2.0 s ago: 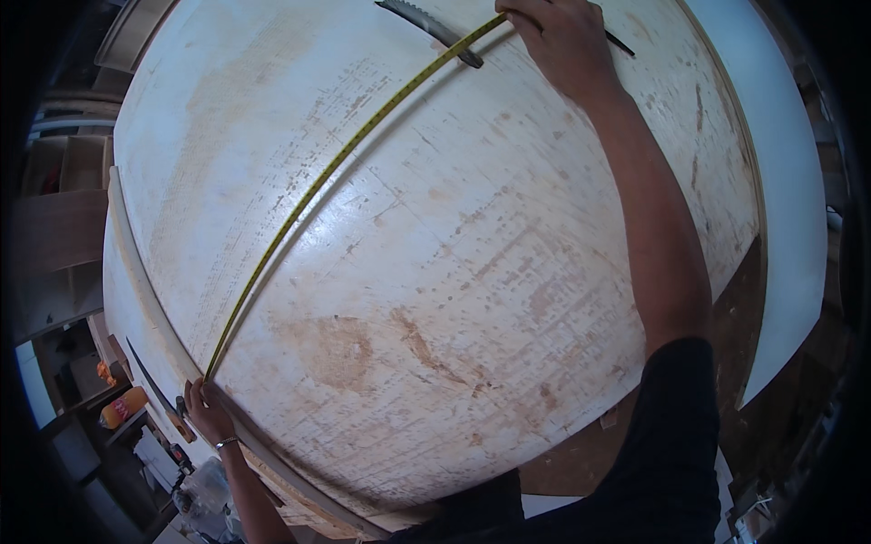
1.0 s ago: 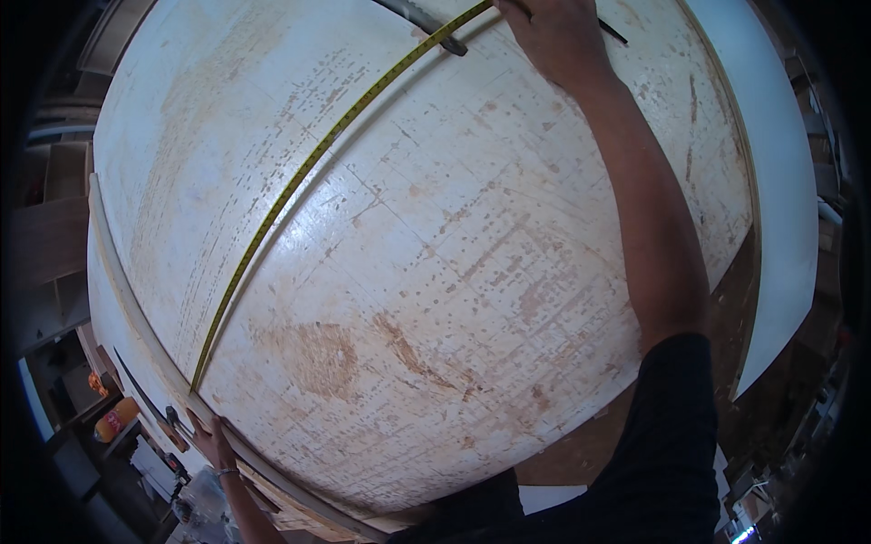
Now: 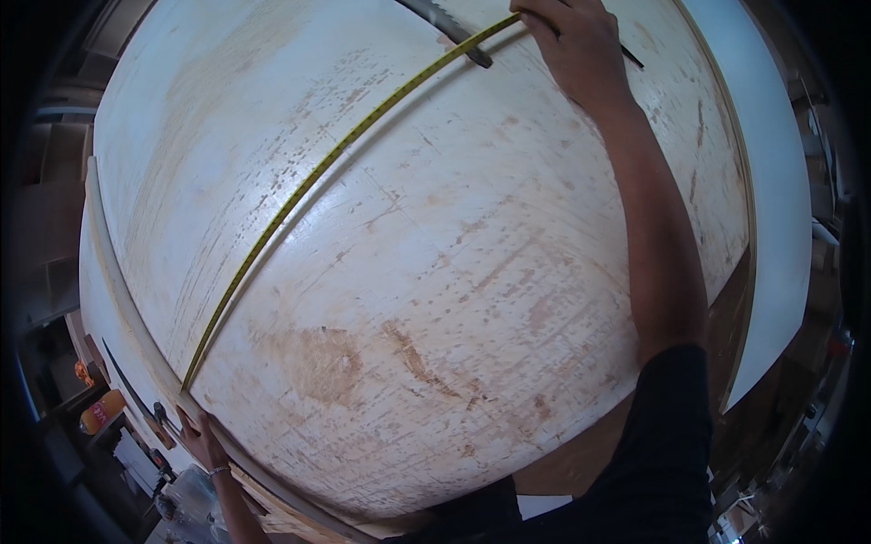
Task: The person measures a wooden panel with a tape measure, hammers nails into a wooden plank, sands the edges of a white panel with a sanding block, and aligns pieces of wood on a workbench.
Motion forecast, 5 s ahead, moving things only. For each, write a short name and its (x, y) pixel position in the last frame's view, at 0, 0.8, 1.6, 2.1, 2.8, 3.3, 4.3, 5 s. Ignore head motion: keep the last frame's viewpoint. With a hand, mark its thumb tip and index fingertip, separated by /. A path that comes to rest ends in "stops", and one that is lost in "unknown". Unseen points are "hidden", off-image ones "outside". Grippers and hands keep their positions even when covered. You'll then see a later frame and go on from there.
yellow tape measure: (335, 154) (391, 265) (297, 216) (283, 159) (305, 163) (274, 221) (277, 227) (269, 239)
long wooden plank: (163, 374) (186, 396) (193, 389) (160, 404) (160, 427) (166, 374) (162, 362) (164, 367)
left hand: (200, 413)/(175, 407) (207, 397)/(180, 398) (177, 370)/(173, 361) (155, 395)/(150, 384) (161, 409)/(156, 404) (181, 379)/(176, 371) (191, 383)/(184, 374) (194, 385)/(186, 374)
right hand: (527, 12)/(526, 6) (647, 418)/(649, 406) (575, 47)/(570, 33) (503, 21)/(494, 12) (506, 21)/(496, 4) (544, 12)/(534, 3) (536, 16)/(527, 2) (527, 16)/(518, 5)

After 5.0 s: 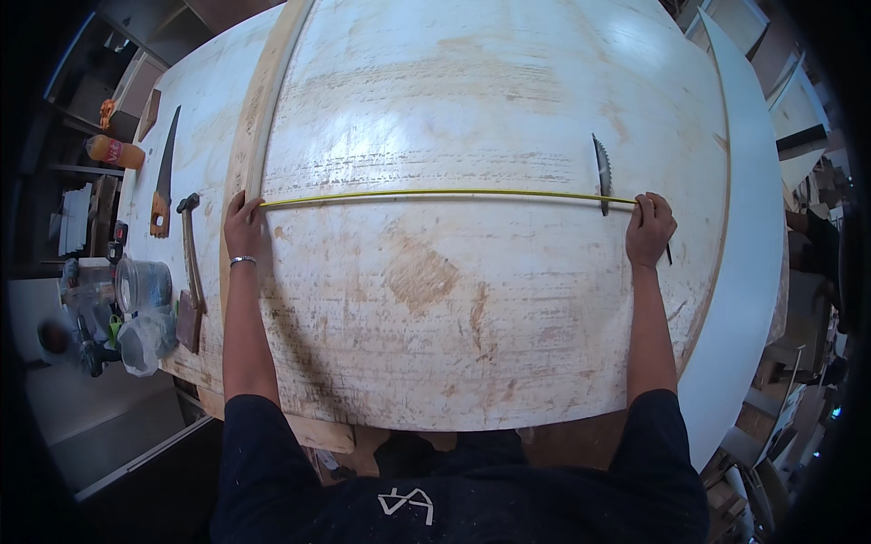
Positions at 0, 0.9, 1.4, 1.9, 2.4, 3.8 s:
yellow tape measure: (449, 192) (543, 193) (553, 197) stops
long wooden plank: (246, 177) (215, 196) stops
left hand: (255, 210)/(258, 198) (217, 251)/(203, 228) stops

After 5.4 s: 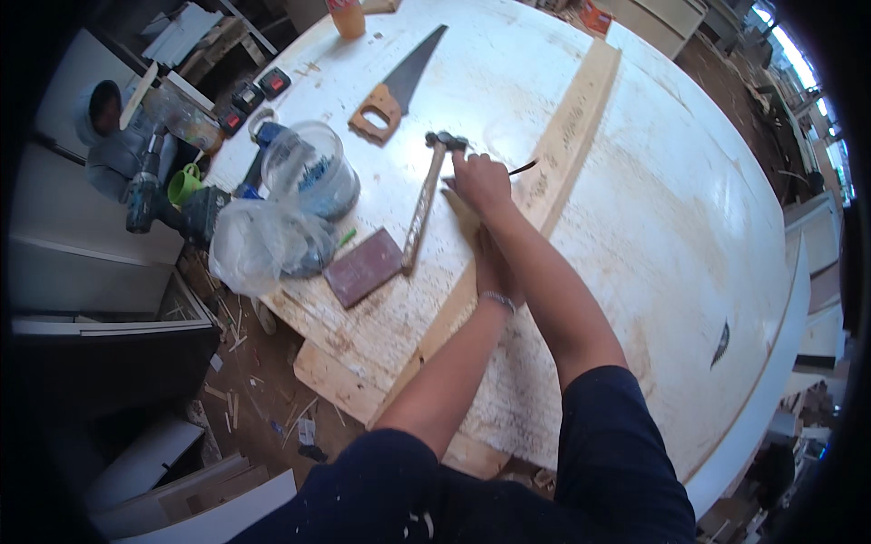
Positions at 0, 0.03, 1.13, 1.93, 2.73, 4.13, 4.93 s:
long wooden plank: (531, 211) (536, 208) (522, 210) (519, 207) (521, 212) (490, 264) (502, 258)
wooden-handled hammer: (427, 194) (427, 194) (578, 164) (591, 142) (593, 198) (506, 337) (486, 341)
left hand: (534, 248)/(508, 215) (534, 248)/(508, 215) (529, 264)/(507, 218) (526, 263)/(505, 219) (531, 261)/(507, 215) (462, 346)/(449, 308) (468, 343)/(458, 306)
right hand: (451, 175)/(466, 163) (451, 170)/(466, 158) (578, 176)/(584, 187) (581, 162)/(588, 168) (584, 221)/(591, 223) (493, 357)/(503, 362) (478, 360)/(495, 359)

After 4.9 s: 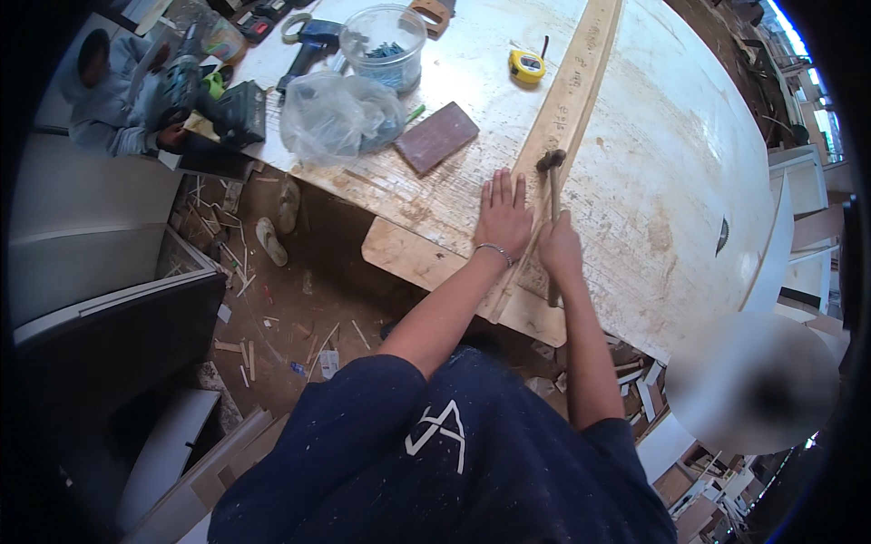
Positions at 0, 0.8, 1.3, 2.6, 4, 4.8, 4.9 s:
wooden-handled hammer: (554, 200) (466, 110) stops
large white panel: (773, 258) (773, 258) (773, 258) (773, 258) (662, 356) (654, 406) (663, 429)
left hand: (530, 209)/(519, 175) (389, 251)/(390, 254) (640, 382)/(627, 377) (557, 435)/(556, 435) (548, 326)/(540, 315) (521, 354)/(527, 342) (506, 368)/(518, 360)
right hand: (545, 221)/(556, 222) (510, 356)/(508, 347) (601, 458)/(593, 454) (623, 455)/(613, 449) (587, 476)/(577, 474) (594, 454)/(586, 448) (583, 468)/(576, 462)

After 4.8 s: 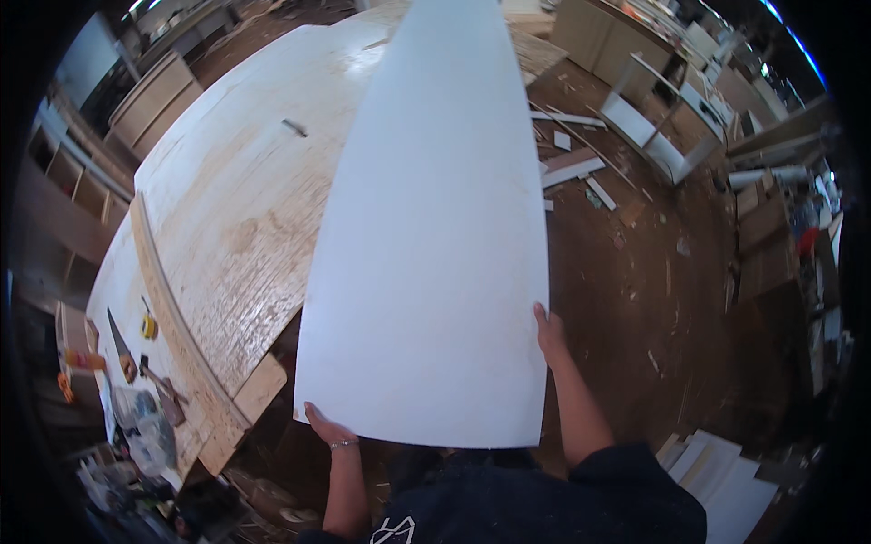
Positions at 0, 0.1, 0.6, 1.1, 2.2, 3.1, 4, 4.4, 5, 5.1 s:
reddish-brown sanding block: (170, 404) (170, 404) (170, 404) (170, 404) (170, 404) (180, 447) (370, 417) (307, 381) (344, 385) (450, 418)
large white panel: (435, 231) (448, 229) (465, 173) (450, 201) (424, 211) (399, 237) (444, 269) (447, 263) (450, 279) (452, 288)
left hand: (304, 405)/(318, 388) (316, 422)/(331, 402) (363, 321)/(378, 310) (345, 306)/(359, 307) (198, 415)/(203, 421) (174, 447)/(174, 445) (359, 406)/(353, 399) (301, 380)/(312, 376) (331, 382)/(326, 381) (442, 406)/(416, 409)
right hand: (536, 305)/(536, 309) (553, 324)/(552, 326) (579, 225)/(587, 238) (561, 236)/(565, 253) (543, 285)/(552, 300) (508, 303)/(496, 309) (560, 312)/(548, 316) (563, 309)/(550, 314) stops

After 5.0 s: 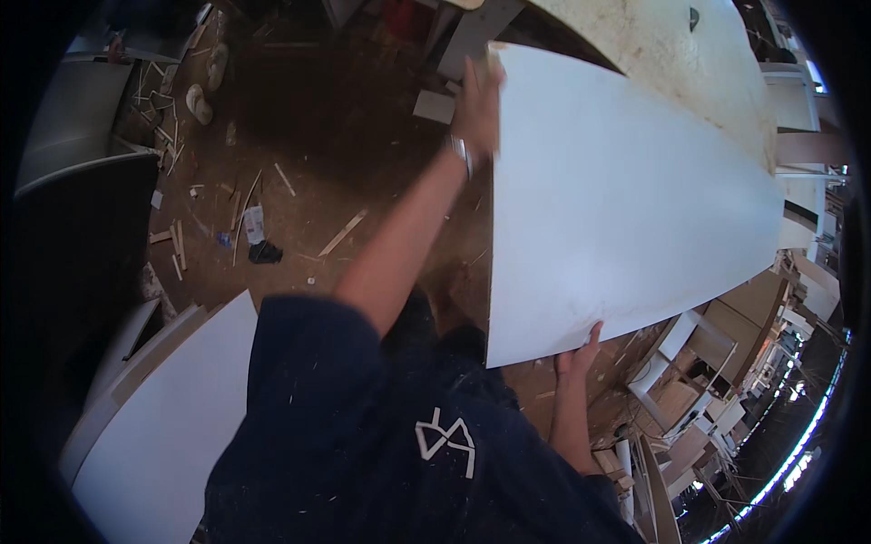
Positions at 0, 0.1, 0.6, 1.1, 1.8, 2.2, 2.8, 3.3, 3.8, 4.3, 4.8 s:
reddish-brown sanding block: (490, 88) (490, 242) (480, 270) (475, 292) (423, 352) outside outside hidden hidden hidden hidden
large white panel: (633, 204) (628, 210) (628, 273) (638, 275) (672, 271) (686, 162) (687, 89) (712, 196) (734, 196) (723, 194) (737, 193)
left hand: (502, 71)/(466, 62) (508, 228)/(474, 190) (497, 252)/(493, 223) (489, 276)/(481, 235) (417, 338)/(423, 312) outside outside (677, 182)/(685, 174) (701, 215)/(714, 195) (690, 218)/(705, 194) (693, 225)/(701, 200)
right hand: (599, 323)/(584, 309) (599, 327)/(583, 312) (592, 315)/(577, 296) (590, 314)/(575, 294) (587, 311)/(571, 291) (610, 269)/(594, 248) (530, 213)/(523, 213) (645, 274)/(647, 272) (695, 220)/(697, 229) (708, 198)/(700, 194) (710, 231)/(703, 217)

